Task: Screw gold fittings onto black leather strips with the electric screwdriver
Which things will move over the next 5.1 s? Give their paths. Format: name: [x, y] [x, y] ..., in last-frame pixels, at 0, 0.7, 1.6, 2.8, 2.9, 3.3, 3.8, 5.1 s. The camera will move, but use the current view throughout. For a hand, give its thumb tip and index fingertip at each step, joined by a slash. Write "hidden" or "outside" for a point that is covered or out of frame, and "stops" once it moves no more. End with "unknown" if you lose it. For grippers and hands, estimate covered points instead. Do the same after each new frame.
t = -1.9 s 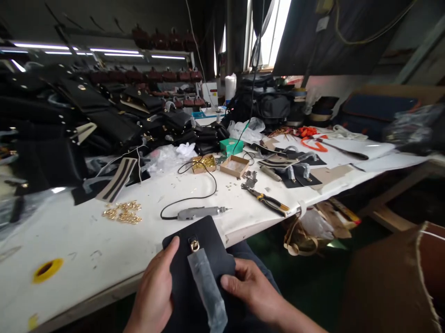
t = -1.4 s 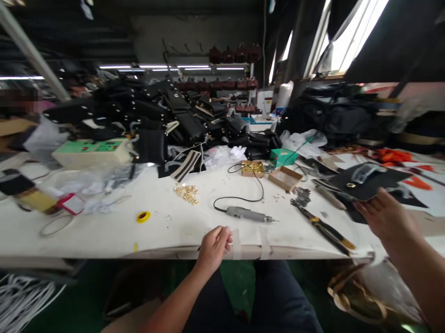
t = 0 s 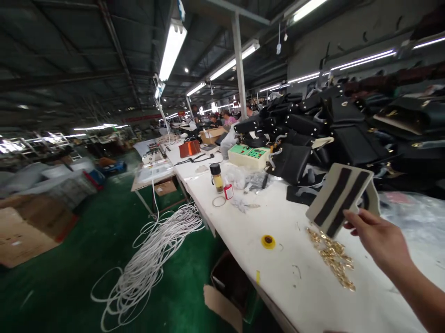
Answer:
black leather panel with striped back: [339, 199] outside [437, 283] [420, 279] stops
right hand: [347, 218]/[345, 223] outside outside [287, 273]/[286, 270] [285, 270]/[284, 268] [285, 269]/[284, 275] [299, 271]/[296, 274] [261, 209]/[259, 205]

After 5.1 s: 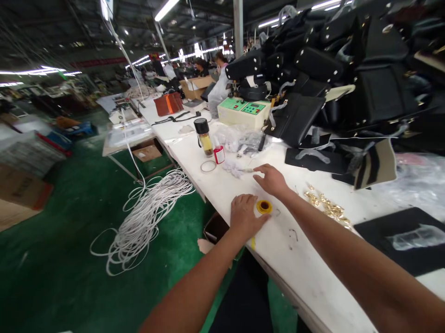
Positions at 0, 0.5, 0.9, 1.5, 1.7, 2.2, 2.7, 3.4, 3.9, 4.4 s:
small awl with pale handle: [250, 170] [252, 172] [285, 205] [291, 221] [289, 221] [287, 222] [290, 221] stops
left hand: [269, 215]/[259, 198] [268, 213]/[261, 201] [268, 212]/[261, 201] [272, 225]/[268, 211] [273, 225]/[268, 212] [273, 225]/[269, 212] [274, 225]/[268, 212] [274, 225]/[269, 213] stops
right hand: [256, 175]/[254, 171] [252, 173]/[250, 173] [282, 203]/[281, 202] [287, 222]/[283, 220] [284, 221]/[280, 219] [282, 221]/[277, 220] [284, 220]/[280, 219] [284, 221]/[281, 219] [286, 220]/[286, 220] [287, 219]/[286, 218]

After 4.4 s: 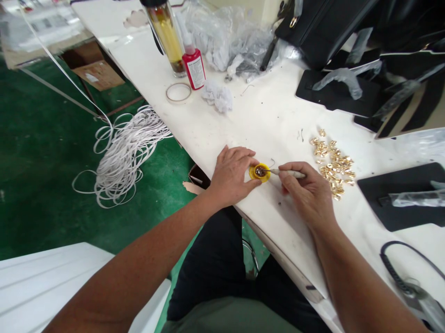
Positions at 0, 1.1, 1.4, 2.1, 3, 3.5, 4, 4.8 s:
small awl with pale handle: [286, 173] [282, 172] [281, 172] [287, 170] hidden hidden [298, 170] [304, 171]
small gold fitting: hidden hidden hidden hidden hidden hidden [346, 219] [263, 180]

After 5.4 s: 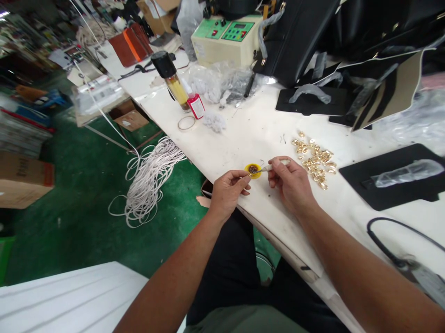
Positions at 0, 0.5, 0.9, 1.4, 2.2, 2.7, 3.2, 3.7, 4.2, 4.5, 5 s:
small awl with pale handle: [272, 166] [273, 166] [273, 166] [272, 166] [274, 167] [274, 169] [273, 169] [278, 168] [275, 170] [284, 167] [277, 174]
right hand: [274, 160]/[270, 165] [273, 160]/[271, 165] [273, 160]/[270, 166] [272, 161]/[270, 167] [272, 163]/[271, 168] [270, 164]/[271, 169] [271, 161]/[271, 169] [274, 161]/[274, 168] [271, 164]/[271, 170] [279, 161]/[278, 168] [272, 167]/[272, 174]

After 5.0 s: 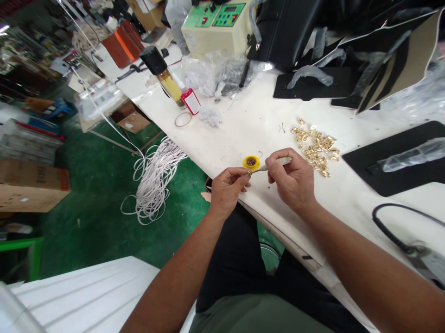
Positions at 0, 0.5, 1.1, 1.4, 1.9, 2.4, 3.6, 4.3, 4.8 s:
small awl with pale handle: [273, 165] [272, 165] [273, 165] [271, 164] [270, 163] [274, 154] [267, 159] [288, 136] [299, 125]
left hand: [252, 175]/[247, 173] [253, 176]/[248, 174] [253, 175]/[249, 174] [253, 176]/[249, 174] [252, 177]/[248, 175] [252, 180]/[247, 176] [220, 190]/[220, 190] [288, 193]/[290, 190] unknown
right hand: [267, 158]/[268, 165] [266, 159]/[268, 166] [266, 160]/[268, 166] [265, 159]/[267, 165] [268, 155]/[268, 162] [274, 151]/[276, 153] [267, 157]/[270, 159] [295, 134]/[292, 140] [309, 121]/[305, 128]

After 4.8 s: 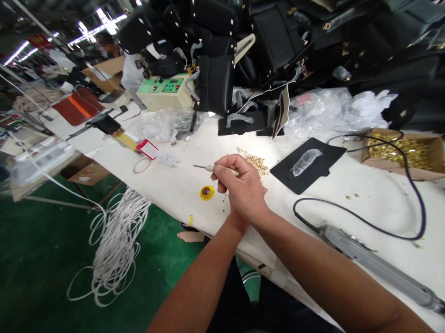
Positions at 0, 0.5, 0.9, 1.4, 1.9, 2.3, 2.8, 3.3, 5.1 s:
small awl with pale handle: [210, 168] [217, 165] [219, 179] [218, 182] [220, 181] [217, 189] [215, 191] [218, 190] hidden
small gold fitting: hidden hidden [221, 202] [221, 199] [210, 202] [206, 202] [207, 202] [211, 202] hidden
right hand: [213, 166]/[216, 168] [220, 165]/[223, 168] [220, 177]/[224, 179] [219, 180]/[222, 181] [213, 182]/[219, 178] [209, 185]/[215, 192] [205, 188]/[214, 195] [208, 189]/[215, 195] unknown

